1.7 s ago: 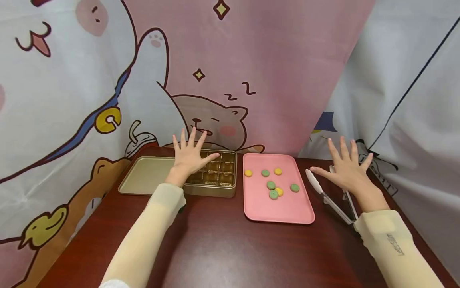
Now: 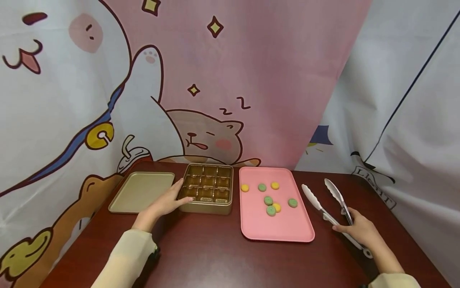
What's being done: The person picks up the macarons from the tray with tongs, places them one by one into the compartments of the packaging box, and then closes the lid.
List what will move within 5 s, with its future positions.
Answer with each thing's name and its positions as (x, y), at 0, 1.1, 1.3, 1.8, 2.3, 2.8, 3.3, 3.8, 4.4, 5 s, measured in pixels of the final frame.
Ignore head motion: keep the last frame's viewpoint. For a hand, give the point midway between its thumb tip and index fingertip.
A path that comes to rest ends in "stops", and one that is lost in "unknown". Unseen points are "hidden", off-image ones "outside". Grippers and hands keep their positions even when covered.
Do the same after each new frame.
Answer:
white-tipped metal tongs: (336, 214) (324, 203) (320, 205) (311, 214) (310, 217) (305, 214) (304, 215) (300, 208) (289, 203) (270, 201)
yellow macaron: (277, 207) (277, 207) (277, 207) (277, 207) (277, 207) (277, 207) (275, 205) (272, 197) (260, 194) (240, 192)
right hand: (347, 217) (337, 210) (333, 212) (327, 222) (327, 225) (322, 220) (321, 221) (317, 215) (306, 209) (287, 206)

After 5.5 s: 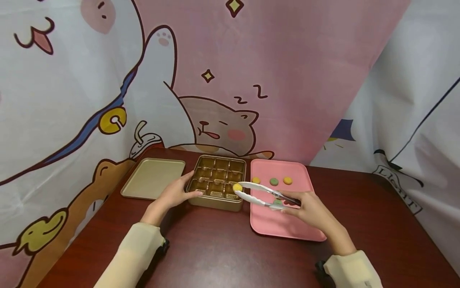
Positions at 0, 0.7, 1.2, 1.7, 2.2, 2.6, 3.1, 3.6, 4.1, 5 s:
white-tipped metal tongs: (270, 197) (268, 198) (280, 194) (286, 190) (282, 190) (280, 191) (280, 192) (283, 190) (282, 188) (266, 188)
yellow macaron: (237, 188) (231, 196) stops
yellow macaron: (256, 180) (256, 180) (256, 180) (256, 180) (256, 180) (256, 180) (256, 180) (259, 177) (258, 173) (241, 172)
right hand: (285, 203) (284, 204) (296, 199) (304, 198) (297, 197) (294, 199) (294, 200) (297, 198) (298, 195) (283, 194)

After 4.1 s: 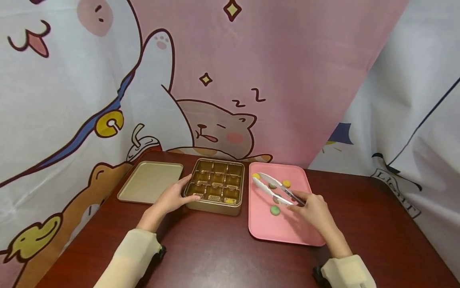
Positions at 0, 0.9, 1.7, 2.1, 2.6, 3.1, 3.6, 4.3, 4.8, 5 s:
white-tipped metal tongs: (280, 191) (264, 191) (261, 192) (264, 189) (279, 188) (291, 192) (295, 196) stops
yellow macaron: (256, 176) (239, 176) (234, 179) (236, 185) stops
right hand: (296, 199) (281, 198) (277, 199) (279, 197) (296, 197) (307, 201) (311, 203) (313, 201) stops

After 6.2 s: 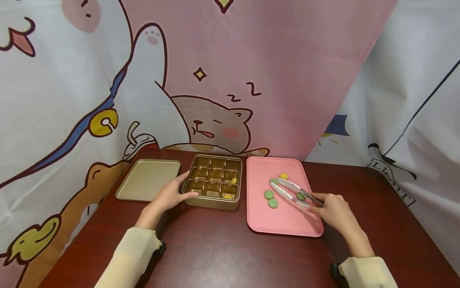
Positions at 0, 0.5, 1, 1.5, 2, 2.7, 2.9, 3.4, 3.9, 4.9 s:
white-tipped metal tongs: (297, 195) (296, 192) (292, 186) (286, 181) (278, 176) (266, 175) (262, 175) (261, 175) (271, 175) (288, 190)
green macaron: (274, 182) (273, 179) (267, 173) (261, 167) (254, 163) (242, 162) (238, 163) (233, 170) stops
right hand: (314, 203) (313, 201) (308, 194) (302, 189) (293, 184) (281, 181) (277, 182) (276, 182) (287, 183) (303, 197)

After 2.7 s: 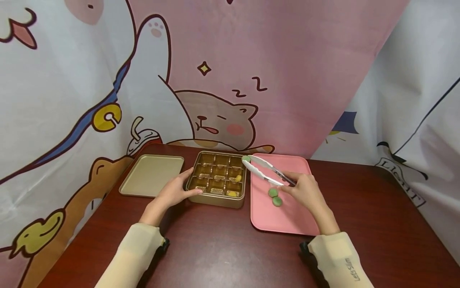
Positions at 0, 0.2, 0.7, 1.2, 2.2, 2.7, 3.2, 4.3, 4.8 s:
white-tipped metal tongs: (271, 173) (267, 173) (265, 173) (276, 174) (294, 188) (297, 195) (301, 200) (305, 205) (304, 204)
green macaron: (247, 159) (242, 160) (237, 168) stops
right hand: (286, 180) (282, 180) (281, 180) (292, 182) (309, 197) (313, 204) (319, 208) (324, 212) (322, 211)

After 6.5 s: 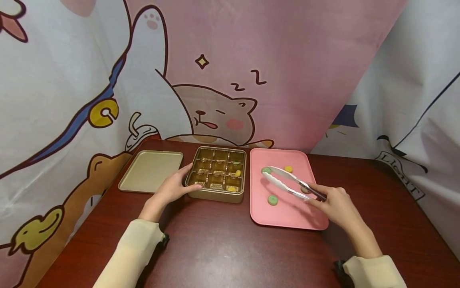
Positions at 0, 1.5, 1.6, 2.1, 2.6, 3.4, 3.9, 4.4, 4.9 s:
white-tipped metal tongs: (296, 186) (256, 186) (254, 186) (250, 188) (268, 186) (297, 197) (305, 207) (307, 214) (307, 215)
green macaron: (267, 171) (224, 176) (223, 177) (214, 184) stops
right hand: (313, 193) (271, 193) (268, 194) (266, 195) (284, 194) (313, 204) (320, 214) (324, 220) (325, 224)

